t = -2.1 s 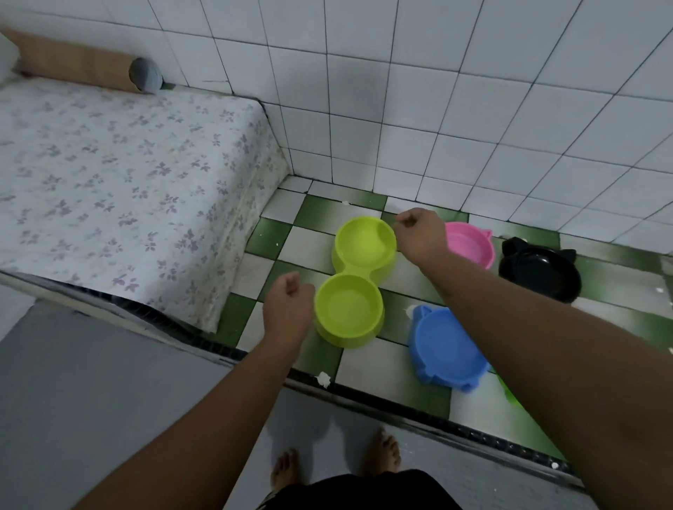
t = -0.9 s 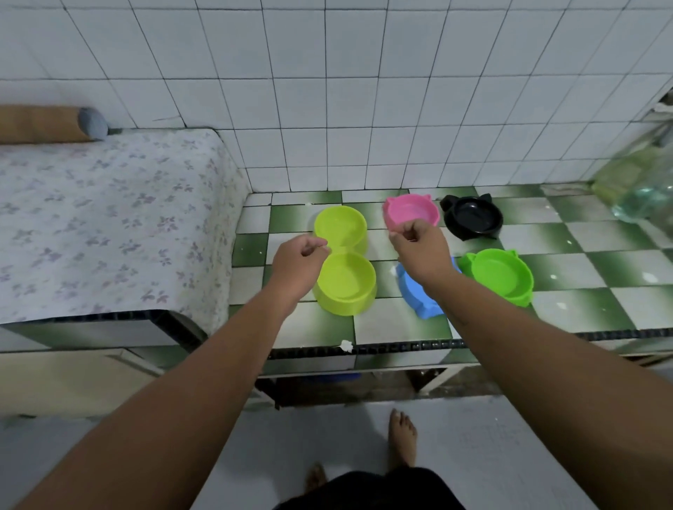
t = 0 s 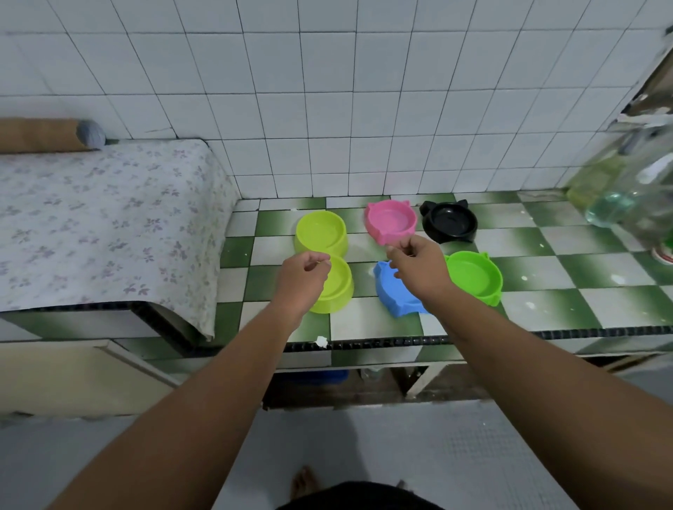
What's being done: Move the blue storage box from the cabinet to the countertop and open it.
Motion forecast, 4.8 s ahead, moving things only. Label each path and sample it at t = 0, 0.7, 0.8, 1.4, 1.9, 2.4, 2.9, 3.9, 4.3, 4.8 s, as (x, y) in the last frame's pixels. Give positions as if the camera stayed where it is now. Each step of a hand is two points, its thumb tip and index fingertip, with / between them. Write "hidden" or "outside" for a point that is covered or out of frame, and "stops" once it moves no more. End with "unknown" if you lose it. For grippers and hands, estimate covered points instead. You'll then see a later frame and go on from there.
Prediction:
blue storage box: (319, 380) (319, 380) (319, 380) (319, 380) (319, 380) (314, 383) (316, 388) (326, 429) (324, 458) (311, 500)
blue box lid with handle: (319, 374) (319, 374) (319, 374) (319, 374) (319, 374) (313, 364) (313, 367) (321, 400) (312, 422) (295, 464)
left hand: (326, 262)/(331, 259) (314, 320)/(321, 319) (303, 333)/(312, 331) (289, 400)/(295, 397) (289, 380)/(292, 378) (284, 365)/(278, 358) (284, 369)/(280, 365) (281, 407)/(283, 412) (265, 431)/(271, 438) (236, 473)/(245, 482)
right hand: (388, 249)/(392, 257) (401, 292)/(403, 302) (405, 302)/(404, 311) (365, 394)/(363, 399) (348, 381)/(344, 382) (337, 368)/(340, 365) (344, 367)/(345, 366) (361, 393)/(362, 404) (365, 407)/(365, 419) (358, 441)/(361, 457)

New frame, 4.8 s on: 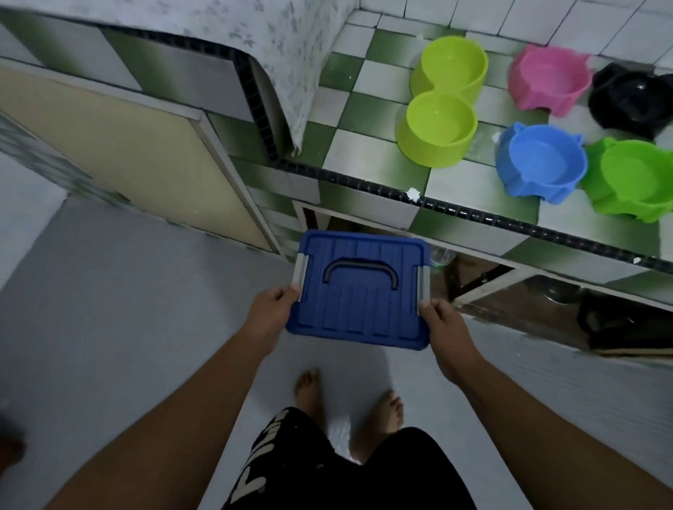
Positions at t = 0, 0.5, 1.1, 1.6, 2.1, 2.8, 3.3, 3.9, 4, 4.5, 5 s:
blue storage box: (359, 329) (345, 294) (225, 137) (155, 36) outside outside outside outside outside outside outside
blue box lid with handle: (361, 288) (340, 228) (233, 13) outside outside outside outside outside outside outside outside
left hand: (297, 283)/(302, 295) (235, 216)/(260, 233) outside/(102, 21) outside outside outside outside outside outside outside outside
right hand: (422, 299)/(417, 315) (443, 205)/(410, 222) outside outside outside outside outside outside outside outside outside

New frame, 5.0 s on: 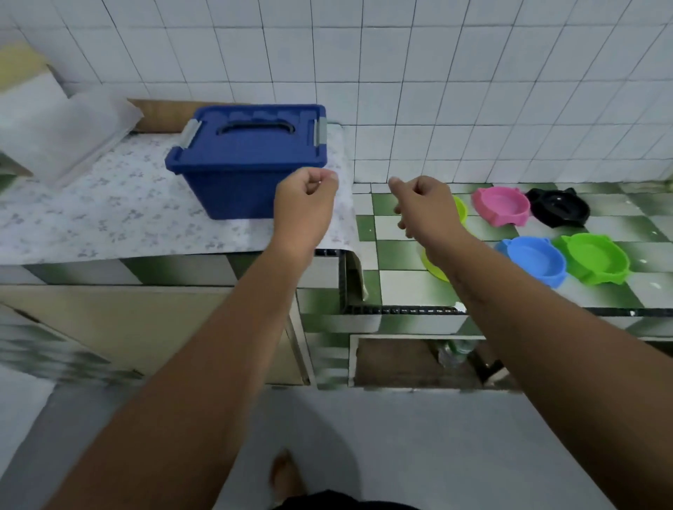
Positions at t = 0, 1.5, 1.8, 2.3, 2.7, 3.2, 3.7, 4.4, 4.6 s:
clear water bottle with green label: (455, 352) (455, 352) (455, 352) (455, 352) (459, 345) (455, 342) (460, 349) (493, 375) (512, 381)
left hand: (330, 174)/(336, 177) (507, 350)/(515, 352) (490, 373)/(496, 373) (457, 361)/(454, 359) (451, 361)/(438, 352) (462, 366)/(460, 346) (473, 370)/(455, 352) (508, 399)/(500, 372) (529, 407)/(513, 374)
right hand: (393, 177)/(400, 197) (559, 349)/(570, 359) (533, 377)/(536, 383) (479, 345)/(483, 337) (462, 335)/(463, 329) (465, 337)/(463, 332) (471, 339)/(467, 335) (509, 359)/(503, 346) (533, 364)/(524, 350)

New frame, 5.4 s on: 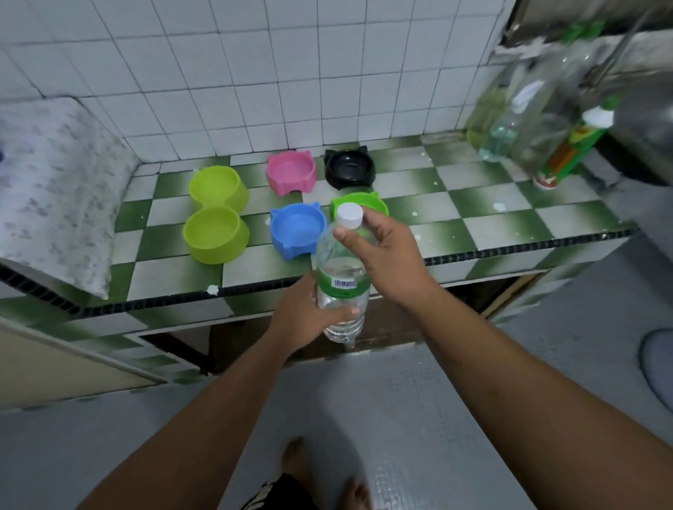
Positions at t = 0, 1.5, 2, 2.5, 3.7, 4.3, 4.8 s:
clear water bottle with green label: (343, 277) (442, 151) (440, 152) (440, 158) (440, 158) (440, 158) hidden
left hand: (363, 311)/(346, 276) (457, 175)/(438, 163) (459, 176)/(438, 159) (423, 174)/(398, 152) (254, 186)/(248, 179) (133, 176)/(133, 172) outside
right hand: (338, 230)/(338, 214) (461, 100)/(457, 101) (460, 107)/(464, 98) (454, 129)/(475, 121) (282, 172)/(285, 175) (159, 155)/(166, 158) outside

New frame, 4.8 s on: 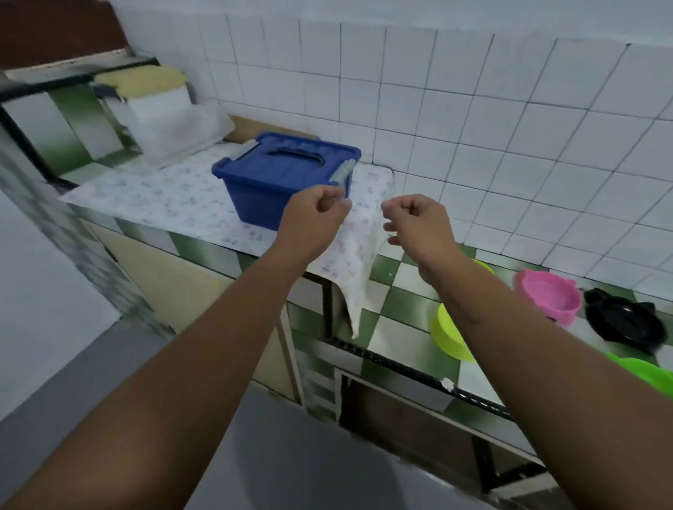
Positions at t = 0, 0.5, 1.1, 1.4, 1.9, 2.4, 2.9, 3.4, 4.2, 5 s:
blue box lid with handle: (289, 162) (289, 162) (289, 162) (289, 162) (289, 162) (289, 162) (289, 162) (289, 162) (287, 164) (260, 139)
left hand: (347, 200)/(345, 194) (262, 135)/(264, 136) (243, 148)/(231, 145) (244, 146)/(235, 144) (250, 149)/(236, 144) (238, 148)/(229, 150) (233, 147)/(229, 151) (235, 141)/(231, 150) (252, 148)/(242, 152) (230, 131)/(218, 132)
right hand: (386, 203)/(387, 210) (333, 152)/(335, 158) (344, 166)/(347, 169) (346, 167)/(342, 164) (343, 167)/(337, 162) (345, 166)/(344, 165) (355, 165)/(355, 175) (356, 173)/(360, 172) (348, 173)/(352, 167) (327, 148)/(327, 141)

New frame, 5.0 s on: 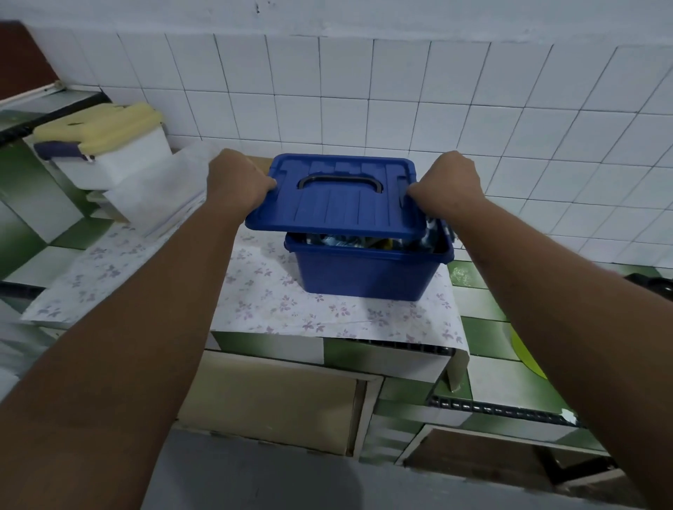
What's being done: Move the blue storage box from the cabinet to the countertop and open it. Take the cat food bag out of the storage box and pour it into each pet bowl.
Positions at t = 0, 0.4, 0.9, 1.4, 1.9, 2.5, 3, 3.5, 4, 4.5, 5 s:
blue box lid with handle: (340, 195) (266, 195) (191, 204) (169, 239) (196, 269) stops
blue cat food bag: (368, 242) (368, 242) (368, 242) (368, 242) (368, 242) (368, 242) (368, 242) (368, 242) (338, 215) (341, 208) (363, 185)
left hand: (275, 184)/(255, 187) (206, 182)/(190, 184) (136, 191)/(129, 196) (116, 232)/(120, 238) (150, 263)/(152, 268) (182, 210)/(180, 201) (296, 155)/(300, 148) (309, 193)/(309, 195) (307, 192)/(309, 201) (308, 191)/(308, 200) (310, 164)/(307, 194)
right hand: (420, 191)/(431, 187) (351, 185)/(364, 180) (273, 198)/(282, 192) (258, 240)/(253, 238) (273, 274)/(280, 263) (237, 247)/(235, 234) (325, 182)/(317, 183) (304, 234)/(338, 220) (344, 231)/(348, 220) (354, 193)/(348, 190) (377, 134)/(369, 134)

